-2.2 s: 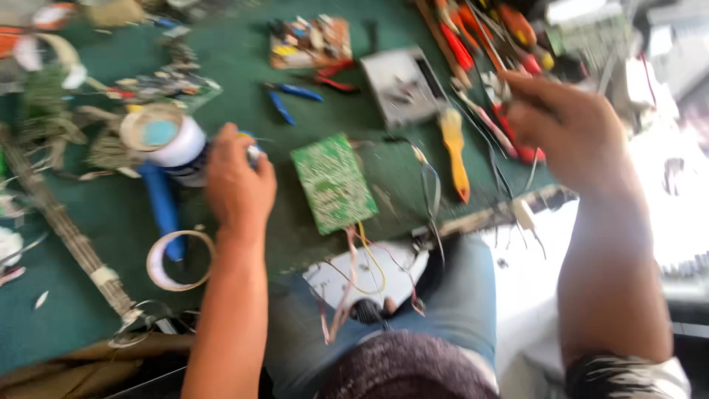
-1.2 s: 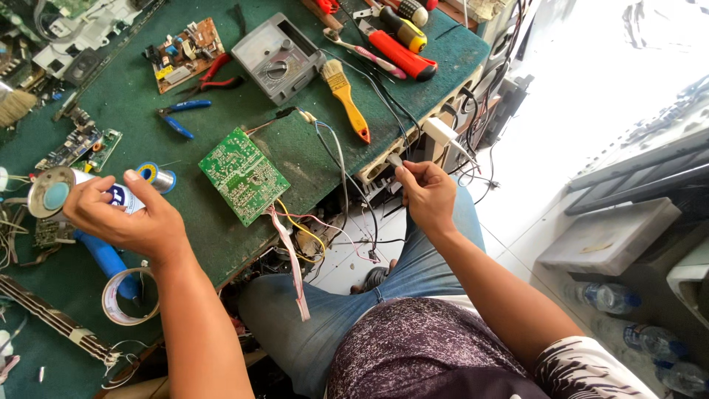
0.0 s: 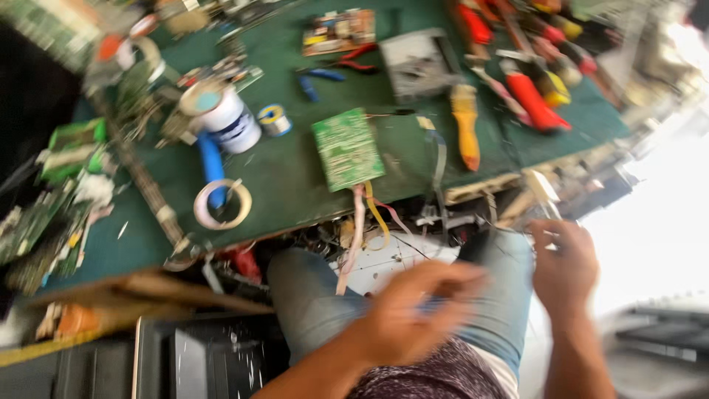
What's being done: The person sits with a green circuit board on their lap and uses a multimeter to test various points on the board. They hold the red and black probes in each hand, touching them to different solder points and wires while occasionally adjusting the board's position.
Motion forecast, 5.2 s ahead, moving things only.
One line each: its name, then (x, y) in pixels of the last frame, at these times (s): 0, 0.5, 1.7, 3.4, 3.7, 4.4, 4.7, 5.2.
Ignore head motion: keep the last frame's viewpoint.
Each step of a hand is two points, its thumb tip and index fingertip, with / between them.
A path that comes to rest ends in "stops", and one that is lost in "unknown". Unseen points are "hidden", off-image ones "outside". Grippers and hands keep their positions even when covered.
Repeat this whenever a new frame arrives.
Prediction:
red multimeter probe: hidden hidden hidden hidden hidden (334, 261) (399, 245) (491, 223)
black multimeter probe: (434, 304) (465, 331) (433, 316) hidden hidden hidden hidden (307, 269)
left hand: (467, 306)/(482, 275) (472, 339)/(465, 341) (413, 326)/(428, 311) unknown
right hand: (538, 230)/(536, 228) (618, 171)/(606, 157) (411, 68)/(430, 69) (413, 77)/(427, 74) (412, 75)/(431, 75) (460, 147)/(446, 160) (380, 278)/(392, 288) (503, 223)/(480, 206)

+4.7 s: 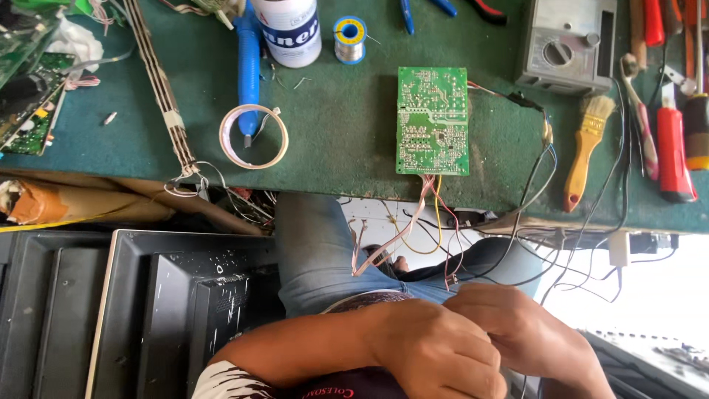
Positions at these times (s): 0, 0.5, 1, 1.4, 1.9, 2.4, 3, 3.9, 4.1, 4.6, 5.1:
red multimeter probe: (481, 288) (577, 284) (538, 251) (521, 212) (459, 257) (415, 225) (369, 191) (398, 171) (415, 173) (434, 172) (442, 171)
black multimeter probe: hidden (362, 280) (377, 236) (363, 176) (399, 210) (437, 246) (514, 199) (498, 193) stops
left hand: (486, 398)/(492, 398) (384, 257)/(396, 274) (396, 226)/(399, 209) (379, 171)/(377, 161) (435, 258)/(441, 254) (454, 251)/(445, 212) (367, 196)/(392, 173) (416, 172)/(414, 165) (433, 175)/(430, 166) (448, 171)/(448, 163) (456, 170)/(455, 160)
right hand: (456, 331)/(457, 337) (601, 298)/(564, 253) (535, 254)/(533, 242) (517, 211)/(511, 202) (446, 249)/(443, 243) (444, 240)/(456, 228) (496, 192)/(498, 186) (480, 182)/(482, 179) stops

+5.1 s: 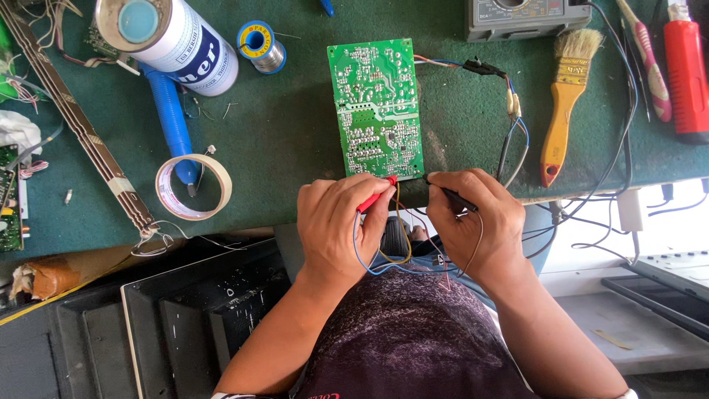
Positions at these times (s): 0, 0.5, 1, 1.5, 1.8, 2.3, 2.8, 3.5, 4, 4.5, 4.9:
red multimeter probe: (376, 196) (378, 194) (383, 194) (385, 200) (385, 199) (385, 198) (386, 199) (386, 201) (356, 190) (368, 181) (372, 178)
left hand: (392, 190)/(387, 181) (395, 188)/(389, 178) (404, 188)/(396, 181) (403, 192)/(397, 188) (404, 192)/(396, 188) (404, 188)/(396, 182) (404, 188)/(398, 183) (403, 191)/(400, 184) (377, 182)/(370, 178) (389, 176)/(381, 172) (389, 172)/(383, 169)

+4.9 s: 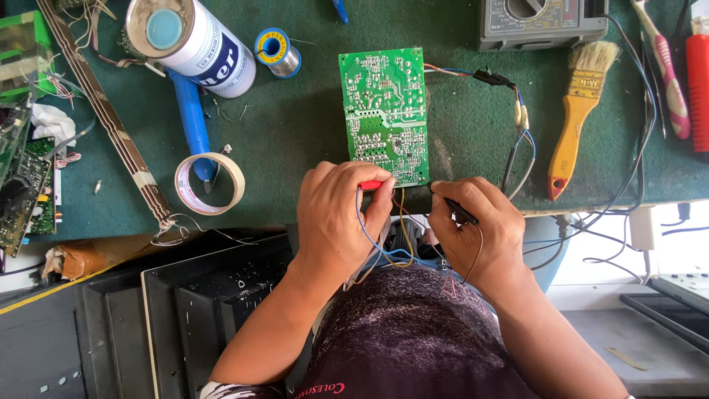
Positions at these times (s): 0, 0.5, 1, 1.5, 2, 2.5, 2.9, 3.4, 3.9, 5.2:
red multimeter probe: (374, 185) (381, 182) (383, 178) (388, 176) (386, 172) (392, 173) (395, 174) (387, 174) (376, 174) (389, 173)
left hand: (391, 180)/(386, 177) (399, 179)/(392, 175) (398, 177)/(391, 179) (402, 176)/(396, 175) (402, 173)/(396, 170) (407, 173)/(402, 169) (413, 177)/(406, 172) (404, 173)/(399, 169) (395, 173)/(389, 169) (405, 172)/(397, 171)

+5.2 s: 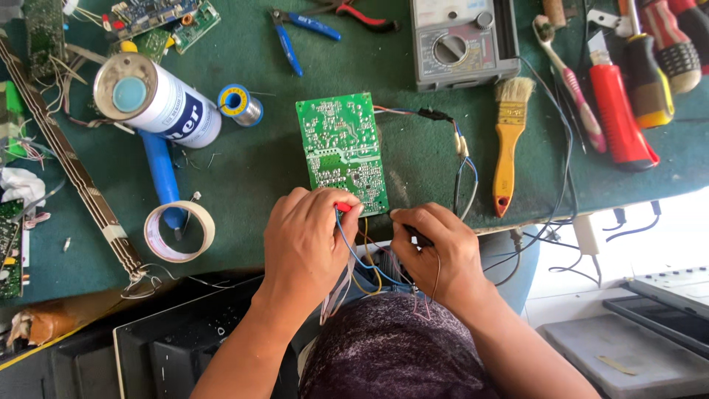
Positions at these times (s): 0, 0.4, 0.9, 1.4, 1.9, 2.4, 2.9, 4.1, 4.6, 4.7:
left hand: (359, 204)/(352, 204) (358, 205)/(350, 204) (358, 208)/(352, 207) (361, 209)/(353, 209) (359, 208)/(352, 216) stops

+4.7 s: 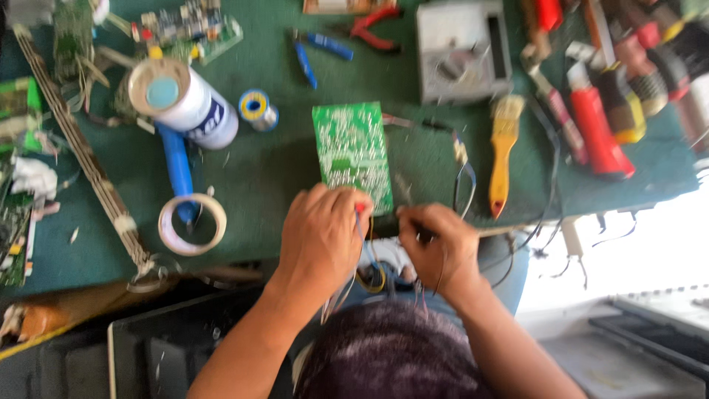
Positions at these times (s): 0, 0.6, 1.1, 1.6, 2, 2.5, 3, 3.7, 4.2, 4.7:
red multimeter probe: (360, 207) (360, 206) (359, 207) (361, 210) (360, 209) (355, 206) (358, 206) (359, 208) (307, 235) (291, 237)
left hand: (372, 208)/(362, 210) (370, 204)/(365, 205) (369, 206)/(365, 206) (371, 208)/(367, 209) (372, 209)/(364, 208) (368, 205)/(364, 203) (372, 206)/(366, 202) (373, 209)/(368, 206) (321, 231)/(316, 230) (301, 232)/(293, 230)
right hand: (401, 219)/(398, 216) (399, 217)/(394, 216) (401, 216)/(397, 215) (401, 217)/(397, 215) (401, 217)/(398, 216) (404, 216)/(398, 217) (402, 217)/(397, 217) (401, 217)/(396, 216) (403, 216)/(396, 221) (418, 226)/(420, 221)

